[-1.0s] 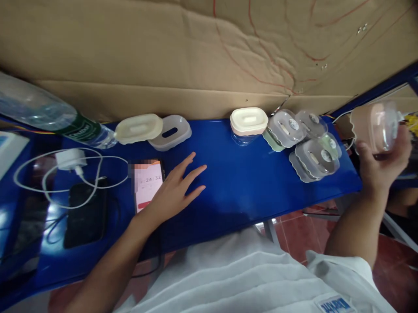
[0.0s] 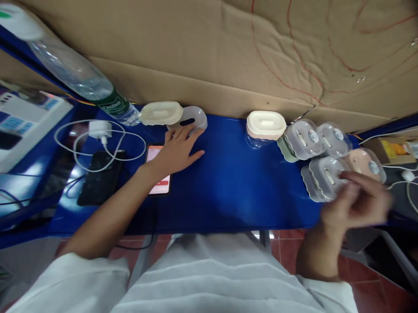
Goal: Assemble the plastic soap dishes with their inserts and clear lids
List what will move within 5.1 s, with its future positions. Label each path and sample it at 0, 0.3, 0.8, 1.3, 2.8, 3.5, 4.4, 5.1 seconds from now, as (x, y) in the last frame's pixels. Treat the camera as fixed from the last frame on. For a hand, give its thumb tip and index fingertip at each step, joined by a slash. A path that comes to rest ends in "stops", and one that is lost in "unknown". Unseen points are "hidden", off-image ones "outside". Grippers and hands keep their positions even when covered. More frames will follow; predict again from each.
grey slotted soap dish: (189, 121) (213, 145) (216, 146) (232, 154) (219, 158) (218, 158) (216, 154) (215, 159)
cream oval insert: (161, 112) (161, 112) (183, 123) (197, 136) (215, 159) (215, 158) (212, 154) (213, 158)
clear lid with sticker: (259, 142) (259, 142) (259, 142) (259, 142) (259, 142) (259, 142) (250, 152) (250, 155)
left hand: (202, 151)/(204, 132) (209, 164)/(220, 150) (191, 145)/(200, 135) (197, 158)/(202, 144) (214, 176)/(211, 148) (213, 174)/(209, 148) (205, 169)/(215, 158) (207, 173)/(218, 161)
right hand: (315, 178)/(310, 163) (234, 176)/(227, 162) (234, 172)/(229, 155) (245, 169)/(240, 160) (232, 169)/(226, 154) (244, 160)/(246, 146) (243, 164)/(242, 152) (236, 173)/(232, 159)

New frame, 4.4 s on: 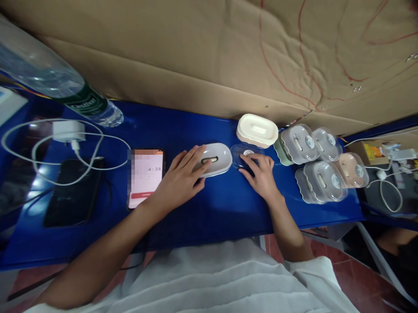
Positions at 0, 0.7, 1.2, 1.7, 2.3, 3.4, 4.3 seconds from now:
grey slotted soap dish: (212, 159) (212, 165) (214, 167) (219, 172) (217, 167) (163, 125) (163, 125)
clear lid with sticker: (248, 156) (249, 160) (238, 162) (220, 170) (217, 166) (162, 120) (162, 120)
cream oval insert: (257, 129) (257, 129) (257, 129) (257, 129) (257, 129) (242, 176) (212, 171)
peach slotted soap dish: (255, 141) (255, 141) (255, 141) (255, 141) (255, 141) (243, 150) (235, 155)
left hand: (201, 175)/(212, 163) (203, 180)/(215, 166) (206, 183)/(207, 149) (212, 187)/(216, 159) (207, 181)/(211, 155) (232, 192)/(245, 168) (201, 184)/(202, 155)
right hand: (240, 169)/(240, 156) (233, 179)/(229, 164) (235, 176)/(235, 156) (218, 188)/(213, 173) (222, 185)/(221, 164) (250, 161)/(244, 155) (243, 170)/(233, 166)

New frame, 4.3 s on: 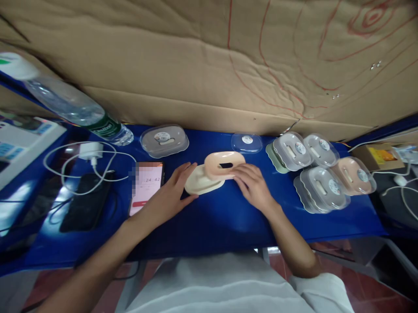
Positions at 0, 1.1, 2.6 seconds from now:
peach slotted soap dish: (225, 164) (209, 175) (207, 183)
clear lid with sticker: (247, 142) (247, 142) (213, 183)
left hand: (196, 193)/(196, 166) (199, 191)/(207, 178) (200, 196)/(206, 168)
right hand: (234, 179)/(225, 175) (226, 184)/(222, 169) (211, 204)/(206, 189)

